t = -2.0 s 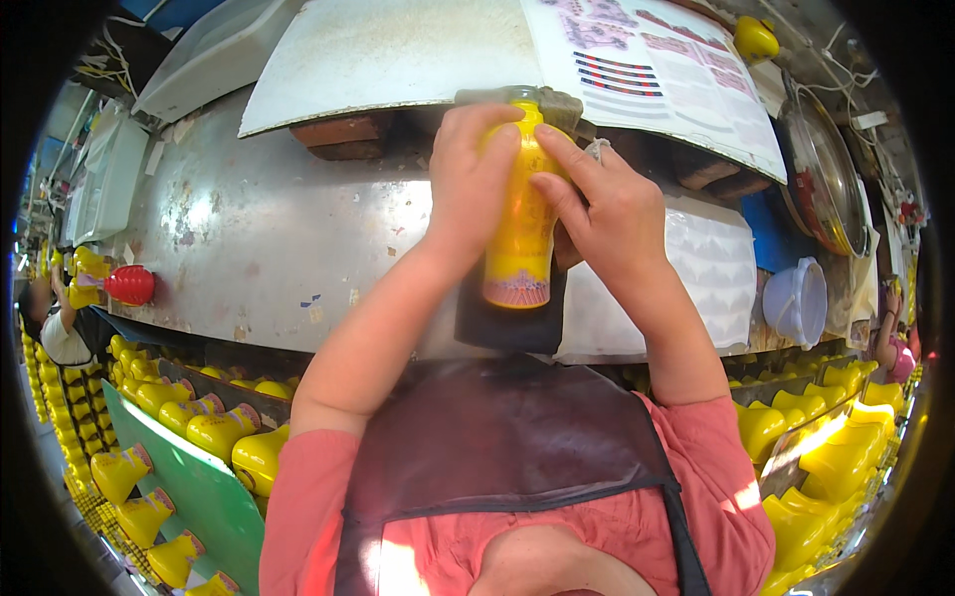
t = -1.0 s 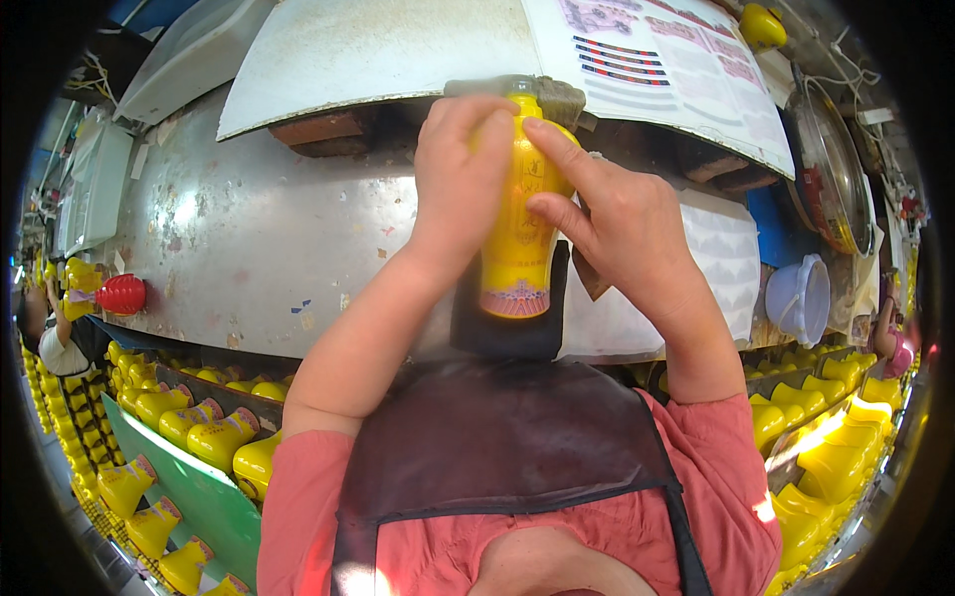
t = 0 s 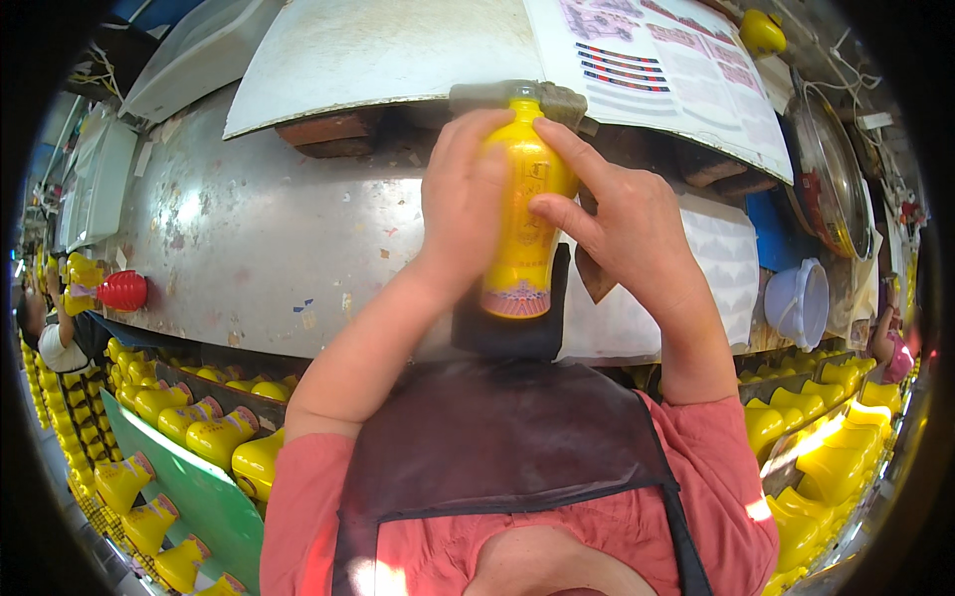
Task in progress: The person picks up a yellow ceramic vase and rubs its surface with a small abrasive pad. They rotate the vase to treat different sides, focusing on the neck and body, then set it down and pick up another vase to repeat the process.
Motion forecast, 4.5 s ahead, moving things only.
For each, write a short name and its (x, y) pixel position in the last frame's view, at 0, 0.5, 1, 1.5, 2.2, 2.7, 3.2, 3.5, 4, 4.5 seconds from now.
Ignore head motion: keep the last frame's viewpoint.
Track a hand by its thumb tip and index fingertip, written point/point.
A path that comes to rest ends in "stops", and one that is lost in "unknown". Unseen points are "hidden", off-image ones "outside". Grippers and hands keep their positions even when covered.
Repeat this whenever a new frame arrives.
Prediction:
flat brown scraper pad: (594, 271) (585, 268) (599, 270) (568, 116) (576, 266) (573, 297) (587, 279) (573, 197) (582, 294) (569, 301)
left hand: (498, 150)/(503, 122) (511, 157)/(504, 112) (537, 191)/(516, 121) (548, 209)/(495, 114) (480, 219)/(447, 152) (482, 226)/(455, 161) (484, 231)/(457, 161) (481, 233)/(463, 162) (509, 230)/(459, 163) (503, 233)/(473, 163)
right hand: (541, 204)/(547, 132) (545, 206)/(539, 132) (546, 203)/(549, 122) (575, 114)/(577, 78) (579, 268)/(574, 254) (548, 226)/(552, 176) (575, 214)/(569, 183) (595, 218)/(593, 208) (575, 209)/(588, 165) (539, 231)/(572, 161)

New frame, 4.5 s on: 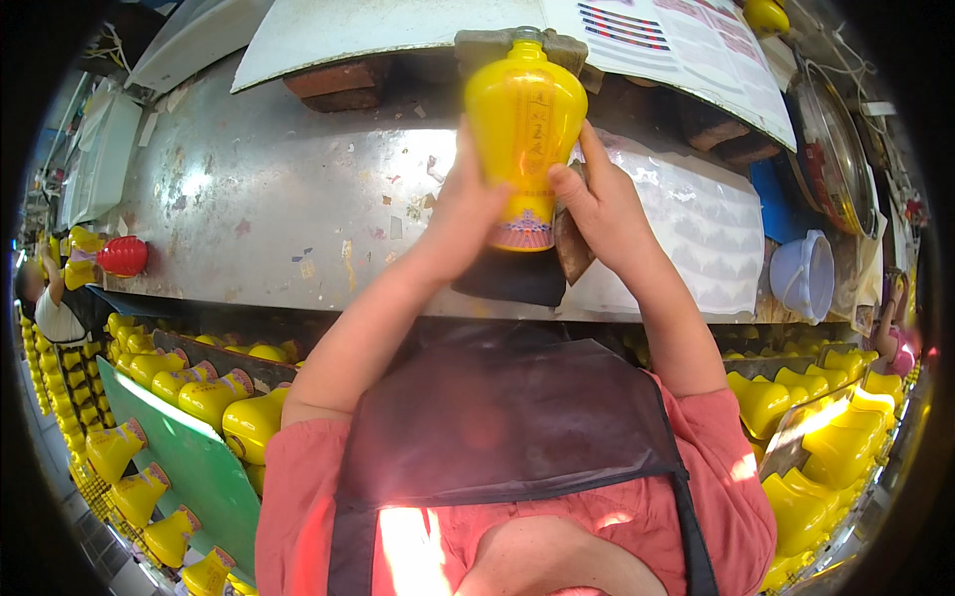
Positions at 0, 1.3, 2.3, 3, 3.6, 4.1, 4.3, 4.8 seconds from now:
flat brown scraper pad: (573, 247) (572, 118) (562, 29) (603, 52) (600, 193) (616, 181) (598, 58) (539, 39)
left hand: (506, 171)/(477, 110) (535, 133)/(480, 62) (517, 75)/(507, 52) (506, 74)/(509, 63) (499, 74)/(508, 67) (488, 76)/(504, 66) (501, 91)/(501, 64) (538, 83)/(519, 50)
right hand: (543, 172)/(576, 111) (568, 116)/(605, 84) (561, 22)/(563, 10) (602, 31)/(593, 24) (548, 129)/(532, 70) (574, 97)/(572, 66) (592, 46)/(582, 32) (564, 57)/(540, 30)

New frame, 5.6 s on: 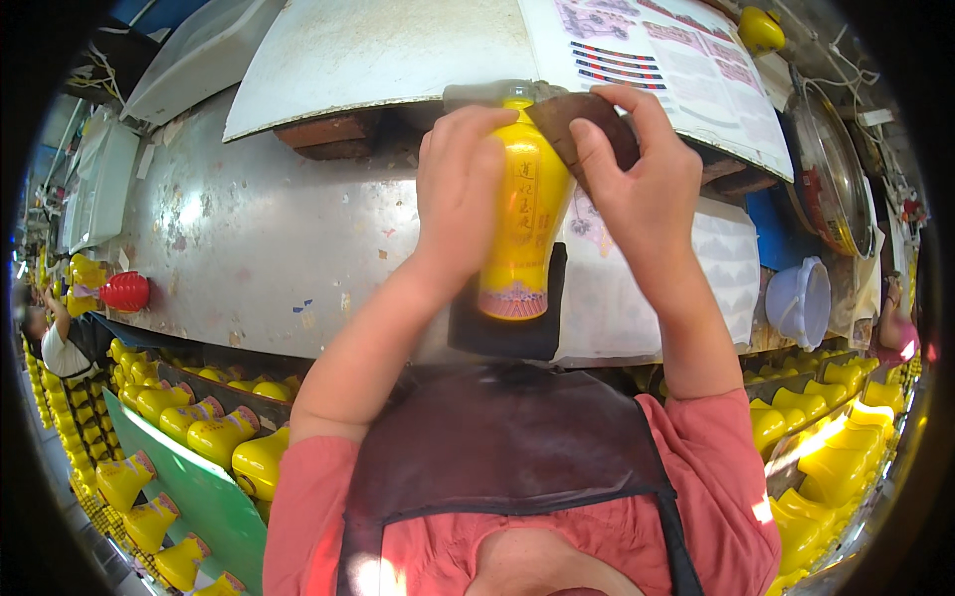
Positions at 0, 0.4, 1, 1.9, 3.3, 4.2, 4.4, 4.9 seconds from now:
flat brown scraper pad: (579, 130) (566, 143) (562, 118) hidden (580, 214) (538, 107) (540, 102) (551, 221)
left hand: (494, 148)/(506, 121) (512, 166)/(504, 118) (550, 176)/(514, 117) (484, 105)/(499, 100) (512, 213)/(455, 135) (539, 238)/(463, 145) (540, 248)/(461, 154) (520, 301)/(511, 223)
right hand: (577, 128)/(591, 97) (567, 133)/(584, 107) (572, 105)/(562, 78) (522, 307)/(495, 295) (574, 222)/(595, 200) (539, 92)/(540, 67) (541, 91)/(540, 65) (570, 245)/(566, 243)

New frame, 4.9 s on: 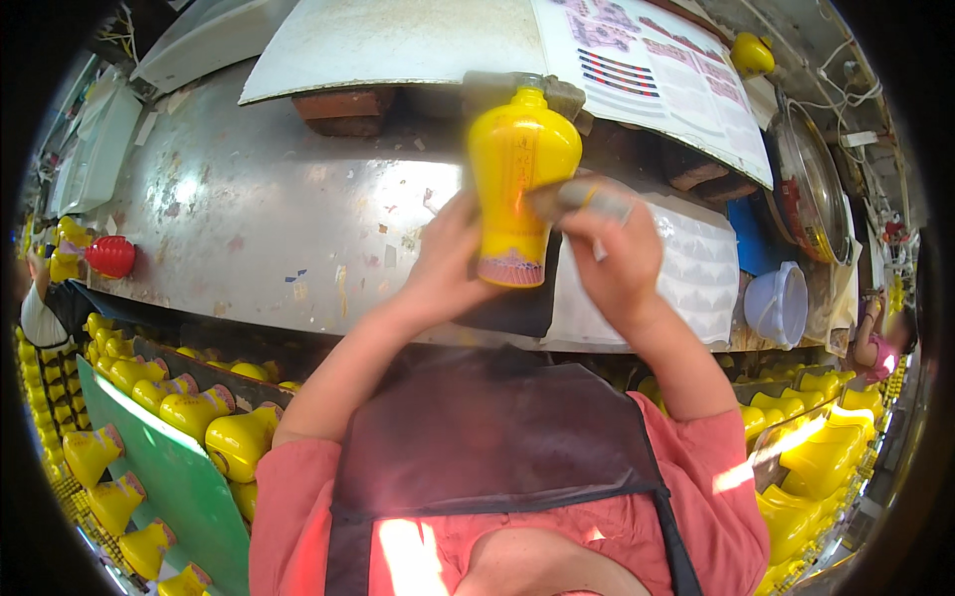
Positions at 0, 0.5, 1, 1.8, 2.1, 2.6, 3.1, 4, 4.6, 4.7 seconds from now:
flat brown scraper pad: (552, 201) (540, 216) (522, 255) (583, 307) (590, 312) (641, 350) (651, 337) (676, 304) hidden hidden
purple flower decal: (584, 210) (584, 210) (584, 210) (581, 205) (597, 217) (650, 274) (629, 298) (639, 253) (533, 187) (534, 187)
left hand: (514, 281)/(511, 205) (503, 265)/(497, 209) (499, 264)/(491, 208) (509, 188)/(456, 132) (504, 192)/(456, 137) (501, 190)/(463, 133) (503, 189)/(464, 132) (520, 184)/(479, 123) (521, 154)/(481, 99) (523, 156)/(482, 101)
right hand: (568, 226)/(566, 220) (554, 233)/(561, 220) (550, 257)/(549, 236) (592, 257)/(583, 219) (602, 267)/(596, 230) (661, 307)/(662, 284) (626, 343)/(628, 309) (644, 247)/(633, 257) (557, 251)/(526, 218) (559, 258)/(528, 225)

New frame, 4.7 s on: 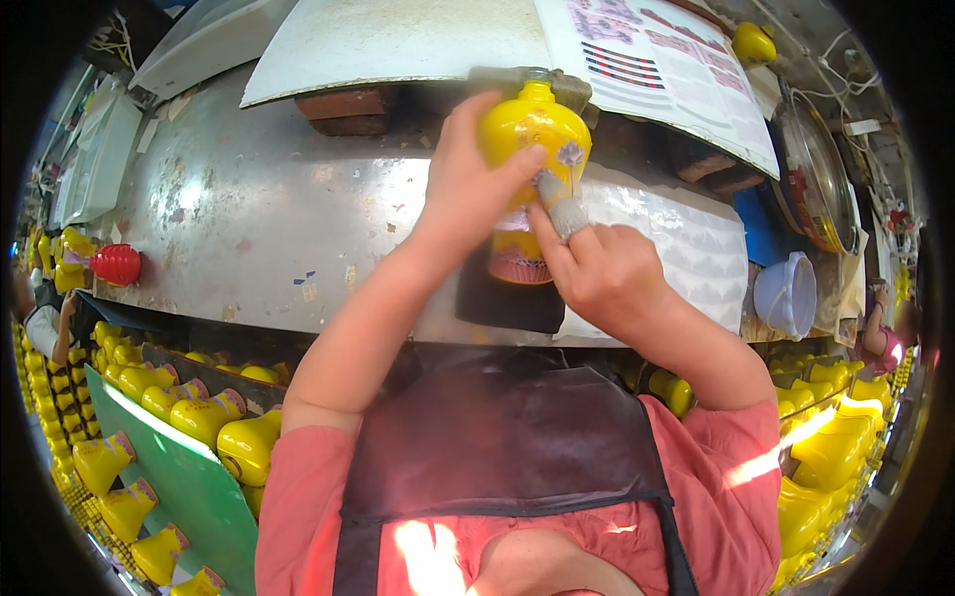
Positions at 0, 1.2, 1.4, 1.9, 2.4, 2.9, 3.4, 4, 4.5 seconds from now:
flat brown scraper pad: hidden (606, 234) (604, 265) (593, 270) (595, 275) (577, 274) (589, 278) (589, 276) (578, 277)
left hand: (531, 151)/(487, 97) (524, 203)/(472, 131) (504, 200)/(468, 138) (497, 201)/(468, 137) (497, 193)/(475, 118) (526, 207)/(526, 124) (524, 207)/(525, 124) (521, 205)/(523, 121) (520, 203)/(517, 117)
right hand: (570, 253)/(539, 220) (566, 167)/(567, 109) (563, 191)/(582, 130) (560, 207)/(583, 135) (565, 207)/(583, 148) (550, 206)/(581, 142) (551, 216)/(582, 142) (558, 212)/(578, 145) (551, 207)/(583, 141)

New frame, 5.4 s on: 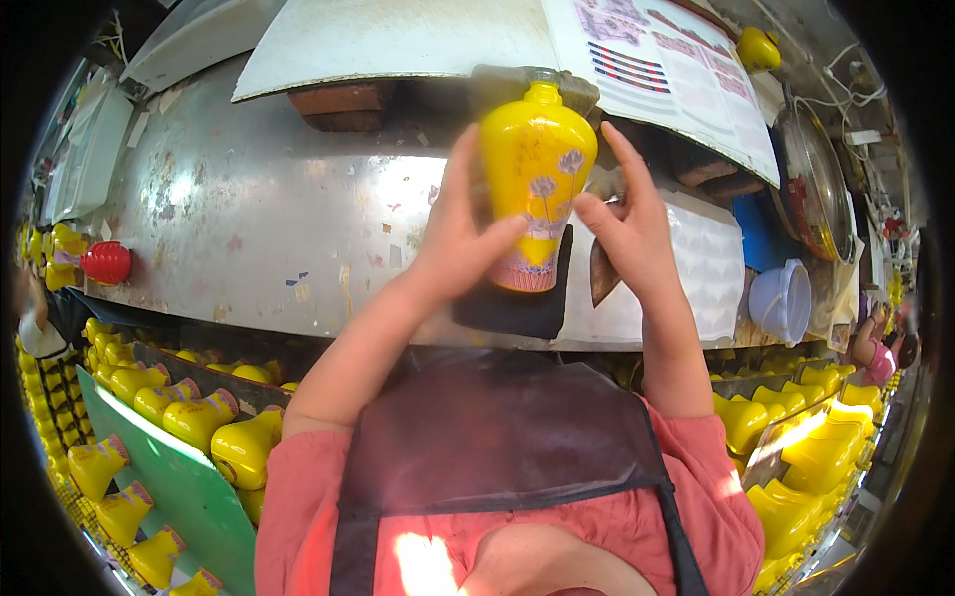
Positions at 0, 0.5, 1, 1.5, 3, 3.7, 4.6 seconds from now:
flat brown scraper pad: (603, 270) (588, 238) (589, 237) (617, 201) (551, 258) (584, 283) (575, 244)
left hand: (520, 221)/(469, 127) (548, 216)/(486, 129) (550, 217)/(487, 129) (545, 205)/(493, 117) (506, 112)/(510, 103) (526, 179)/(513, 102) (544, 223)/(508, 115)
right hand: (571, 203)/(600, 132) (563, 180)/(545, 126) (565, 180)/(545, 128) (594, 139)/(586, 102) (561, 280)/(548, 268) (552, 216)/(562, 161) (555, 168)/(582, 124)

